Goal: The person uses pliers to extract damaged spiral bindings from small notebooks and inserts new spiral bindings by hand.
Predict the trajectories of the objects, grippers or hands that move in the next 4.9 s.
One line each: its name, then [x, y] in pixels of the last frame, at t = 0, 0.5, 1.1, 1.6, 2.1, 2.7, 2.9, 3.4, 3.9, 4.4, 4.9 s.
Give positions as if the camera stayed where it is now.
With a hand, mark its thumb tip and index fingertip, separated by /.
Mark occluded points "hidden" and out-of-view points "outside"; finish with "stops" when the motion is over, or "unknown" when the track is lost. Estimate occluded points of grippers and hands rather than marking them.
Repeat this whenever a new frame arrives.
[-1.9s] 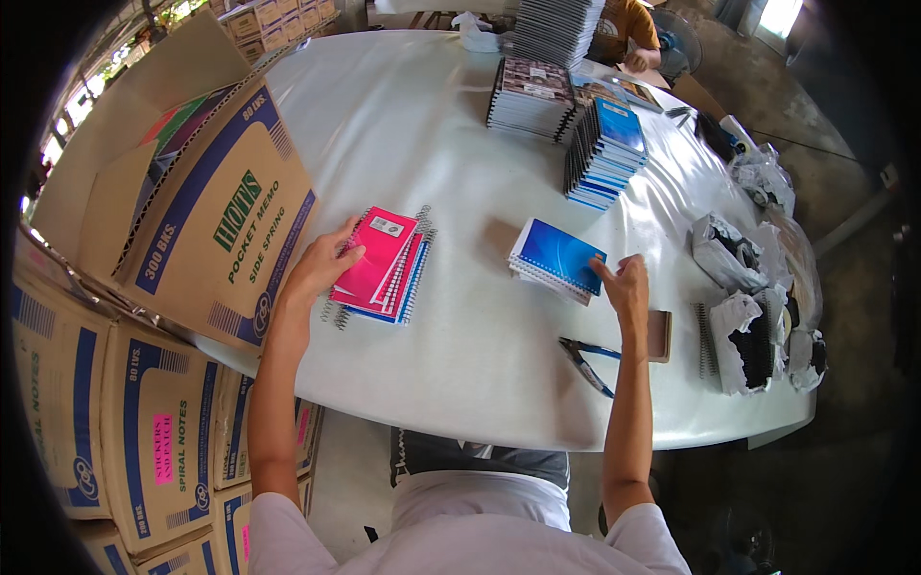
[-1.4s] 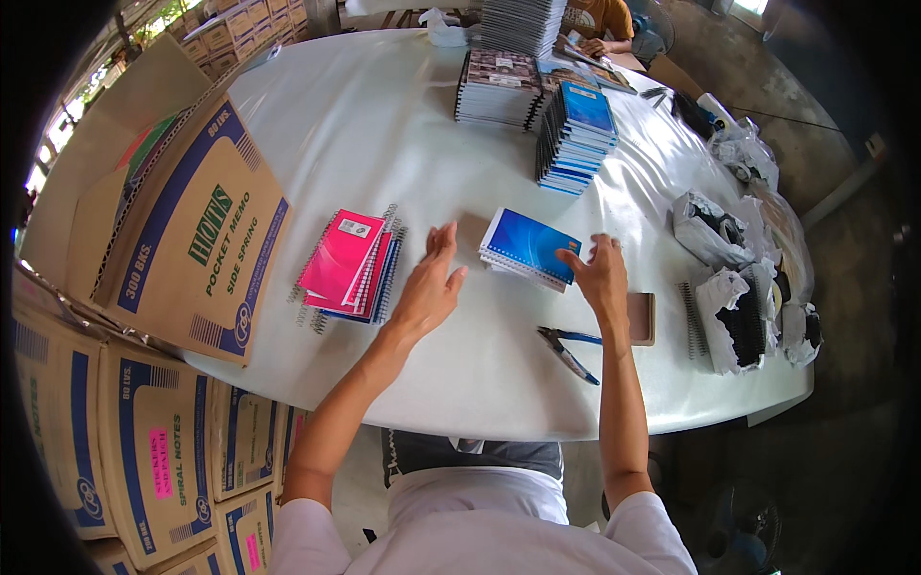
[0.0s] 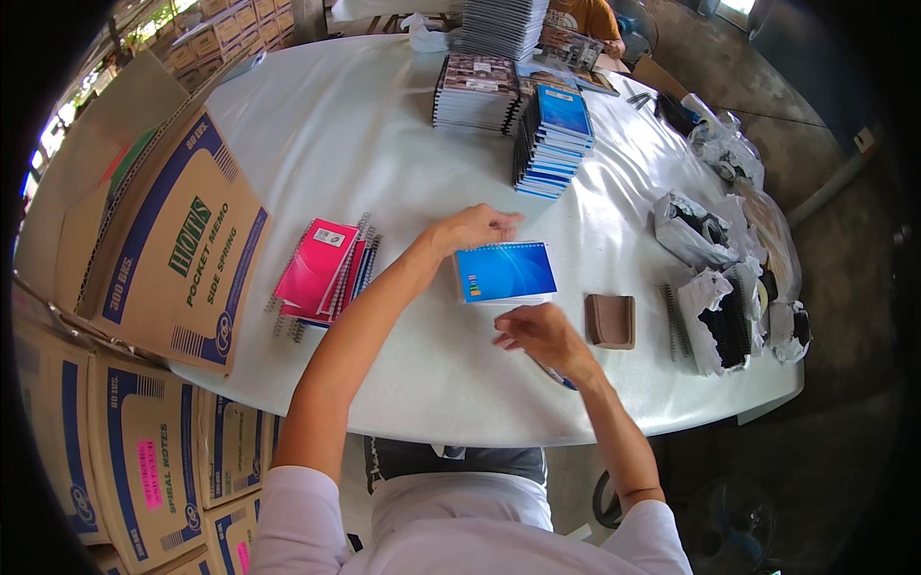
small blue notebook: [505, 270] [495, 267] [503, 267] [508, 262] [507, 263] [504, 264] [507, 263] [503, 267] [492, 340] [485, 369] [476, 374]
left hand: [514, 236]/[519, 216] [411, 262]/[402, 222] [398, 300]/[390, 258] [419, 308]/[414, 263] [420, 310]/[414, 264] [419, 312]/[413, 267] [418, 313]/[412, 266] [436, 268]/[445, 255] [451, 348]/[466, 303] [494, 376]/[497, 308] [495, 380]/[500, 335]
right hand: [497, 333]/[494, 327] [484, 304]/[463, 286] [492, 296]/[473, 283] [498, 291]/[474, 278] [493, 294]/[474, 281] [493, 299]/[474, 288] [493, 296]/[475, 285] [507, 265]/[481, 235] [513, 355]/[525, 313] [486, 384]/[489, 361] [669, 299]/[672, 293]

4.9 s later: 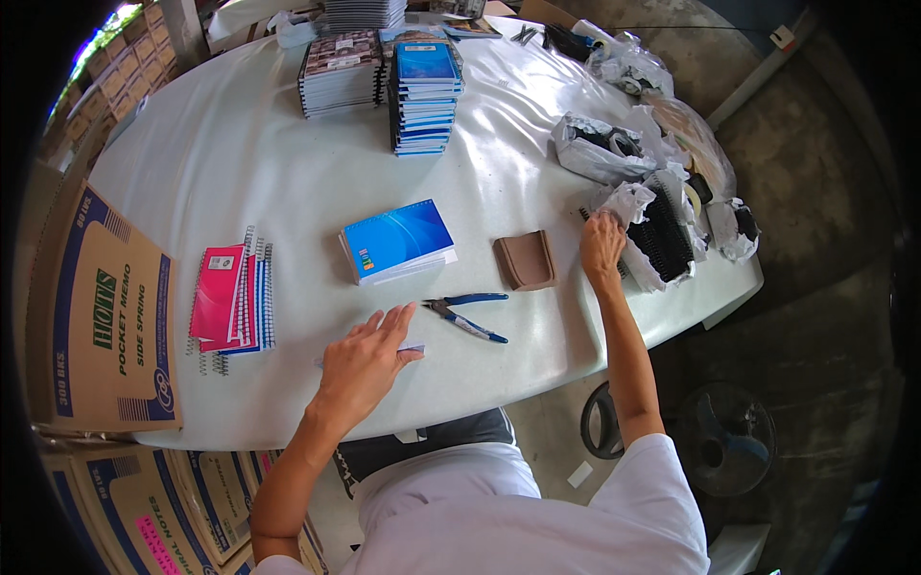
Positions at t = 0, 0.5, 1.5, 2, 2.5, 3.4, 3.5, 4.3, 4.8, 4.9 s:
small blue notebook: [403, 352] [397, 347] [389, 347] [393, 347] [396, 346] [376, 356] [376, 358] [389, 369] [384, 354] [390, 350]
black spiral coil: [587, 218] [457, 316] [473, 314] [473, 319] [466, 323] [430, 345] [431, 349] [450, 374] [458, 357] [453, 336]
brown leather pad: [525, 260] [525, 260] [525, 260] [525, 260] [525, 260] [525, 260] [525, 260] [425, 343] [417, 324] [419, 329]
right hand: [593, 224]/[594, 217] [457, 328]/[443, 311] [451, 331]/[441, 321] [454, 339]/[442, 328] [448, 341]/[432, 326] [428, 351]/[425, 339] [430, 355]/[427, 345] [438, 359]/[413, 343] [433, 341]/[408, 325] [429, 337]/[406, 319]

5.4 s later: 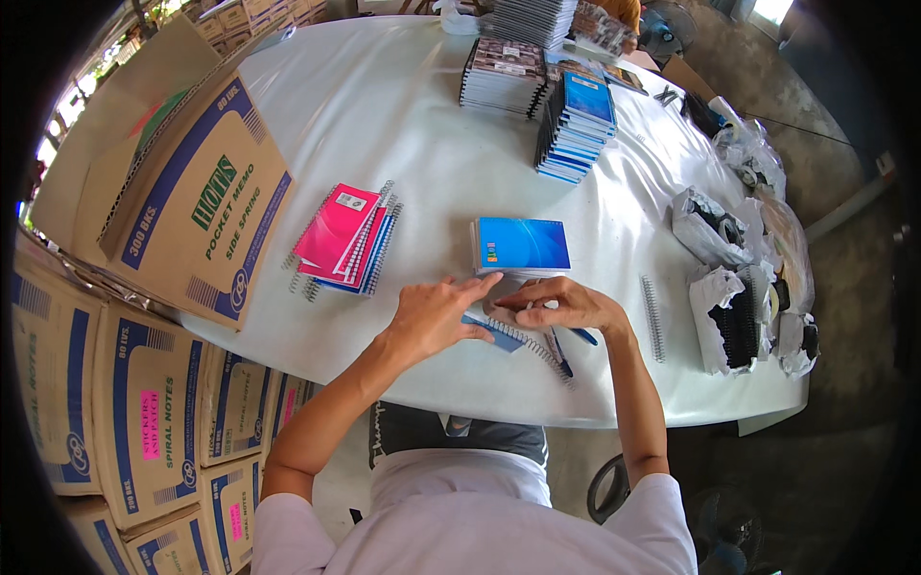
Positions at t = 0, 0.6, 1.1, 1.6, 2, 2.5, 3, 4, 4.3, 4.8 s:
black spiral coil: [525, 341] [535, 360] [508, 358] [515, 332] [533, 336] [542, 350] [542, 352] [538, 350] [531, 356] [518, 351]
brown leather pad: [515, 312] [530, 332] [510, 334] [515, 309] [579, 314] [595, 309] [595, 309] [519, 334] [509, 328] [503, 318]
left hand: [488, 341]/[492, 274] [470, 351]/[477, 316] [472, 355]/[484, 310] [483, 340]/[494, 282] [479, 355]/[491, 317] [483, 349]/[494, 322] [488, 339]/[488, 310] [477, 356]/[485, 287] [484, 353]/[459, 262] [480, 346]/[448, 265]
right hand: [527, 321]/[508, 307] [537, 334]/[514, 320] [522, 343]/[503, 326] [521, 325]/[504, 304] [579, 338]/[580, 302] [497, 350]/[499, 338] [499, 347]/[502, 330] [536, 354]/[508, 325] [526, 352]/[501, 323] [528, 341]/[496, 314]

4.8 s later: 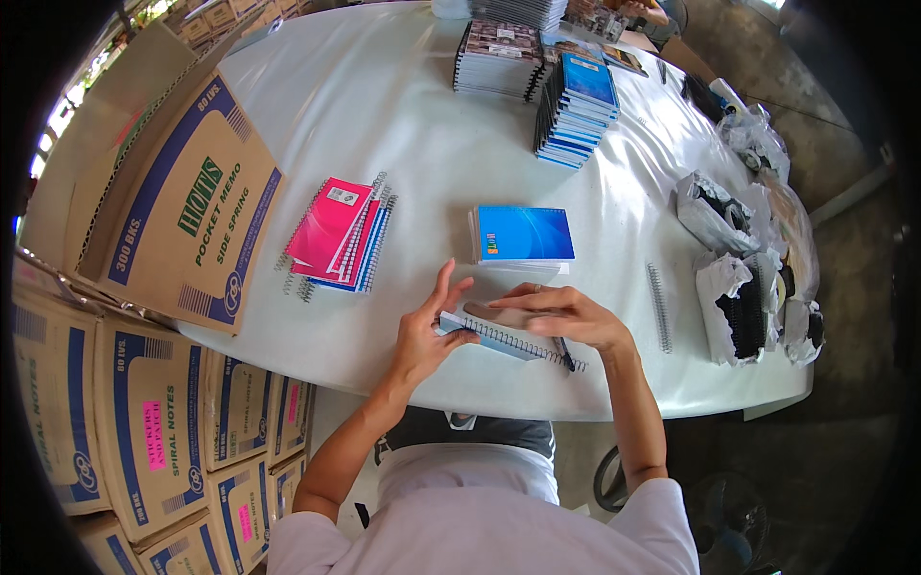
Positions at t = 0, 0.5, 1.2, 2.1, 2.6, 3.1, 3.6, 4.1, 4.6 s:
small blue notebook: [489, 338] [499, 340] [527, 257] [511, 247] [321, 230] stops
small blue notebook: [524, 233] [524, 233] [524, 233] [524, 233] [524, 233] [520, 226] [521, 225] [520, 214] [497, 324]
black spiral coil: [522, 345] [514, 339] [536, 273] [527, 253] [347, 225] stops
brown leather pad: [507, 315] [487, 317] [649, 296] stops
blue-handled pliers: [564, 349] [564, 349] [558, 311] [527, 317] [582, 309] [590, 321] stops
left hand: [483, 341]/[447, 258] [480, 339]/[432, 256] [508, 289]/[531, 241] [489, 283]/[516, 236] [336, 285]/[339, 219] [421, 291]/[433, 246] [421, 300]/[440, 268] [471, 226]/[489, 229] [474, 335]/[489, 289]
right hand: [533, 338]/[499, 309] [496, 331]/[476, 306] [548, 346]/[562, 308] [528, 347]/[523, 312] [592, 315]/[587, 293] [504, 264]/[483, 246] [507, 264]/[487, 248] [523, 248]/[505, 218] [523, 332]/[535, 308]

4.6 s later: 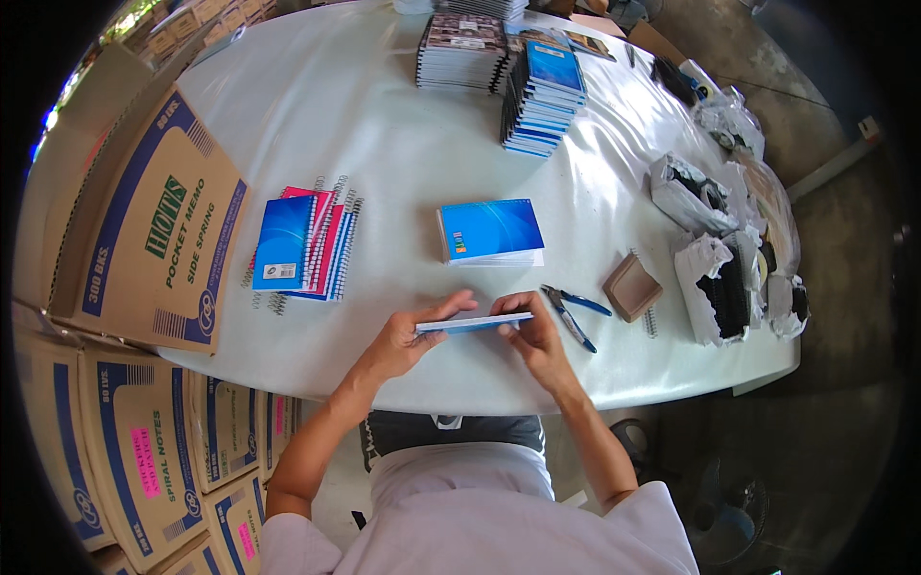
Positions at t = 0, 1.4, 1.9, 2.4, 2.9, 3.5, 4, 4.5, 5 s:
black spiral coil: hidden [604, 275] [541, 322] [536, 327] [540, 352] [535, 356] [529, 334] [528, 325] [519, 328]
brown leather pad: [632, 287] [632, 287] [632, 287] [632, 287] [577, 301] [517, 309] [515, 309] [511, 305] [508, 296]
left hand: [451, 336]/[462, 287] [495, 330]/[504, 290] [496, 327]/[504, 287] [502, 329]/[520, 298] [490, 352]/[508, 290] [474, 341]/[492, 267] [464, 334]/[469, 249] [476, 321]/[465, 232] [488, 322]/[457, 236]
right hand: [501, 328]/[511, 303] [590, 290]/[593, 274] [531, 329]/[527, 315] [527, 343]/[523, 321] [580, 333]/[563, 303] [534, 329]/[506, 310] [526, 324]/[498, 306] [523, 308]/[500, 288] [534, 314]/[499, 291]

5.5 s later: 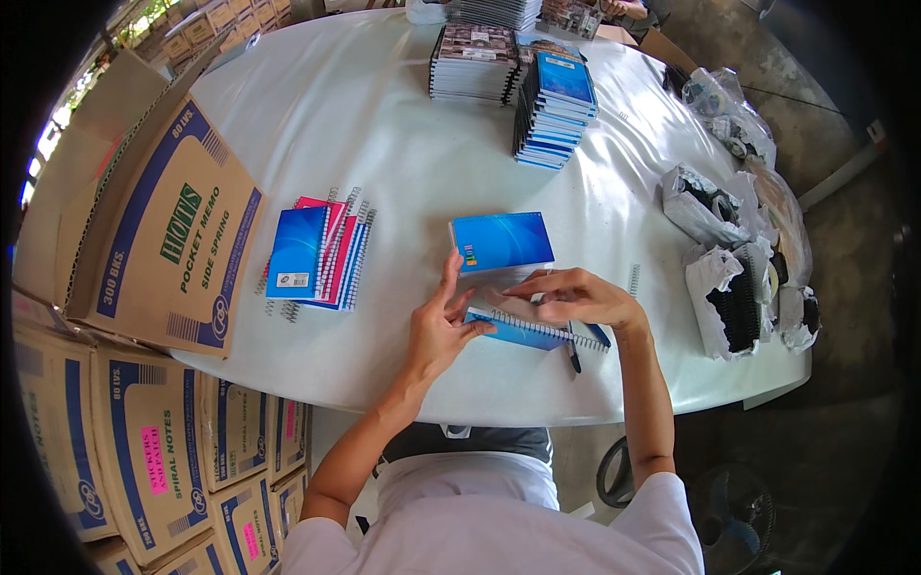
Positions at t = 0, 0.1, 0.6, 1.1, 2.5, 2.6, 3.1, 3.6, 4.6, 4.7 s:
small blue notebook: [518, 331] [512, 329] [520, 334] [524, 332] [504, 348] [504, 355] [517, 353] [519, 350] [505, 276] [505, 276]
black spiral coil: [544, 329] [543, 341] [550, 340] [553, 336] [559, 359] [539, 359] [545, 368] [538, 358] [531, 282] [531, 282]
brown leather pad: [515, 305] [509, 314] [513, 315] [516, 309] [601, 281] [601, 281] [532, 332] [526, 319] [616, 264] [616, 264]
blue-handled pliers: [581, 342] [581, 342] [581, 342] [581, 342] [581, 342] [581, 342] [581, 342] [581, 342] [562, 336] [562, 337]
left hand: [496, 324]/[451, 246] [495, 324]/[448, 246] [494, 334]/[456, 258] [500, 338]/[471, 266] [496, 354]/[511, 319] [485, 363]/[508, 332] [489, 350]/[495, 294] [494, 344]/[477, 279] [491, 322]/[519, 279] [490, 323]/[520, 280]
right hand: [534, 325]/[509, 303] [534, 324]/[508, 303] [526, 318]/[511, 302] [528, 320]/[509, 300] [520, 352]/[513, 320] [564, 324]/[550, 287] [540, 359]/[512, 322] [532, 338]/[513, 306] [530, 363]/[533, 324] [529, 363]/[532, 325]

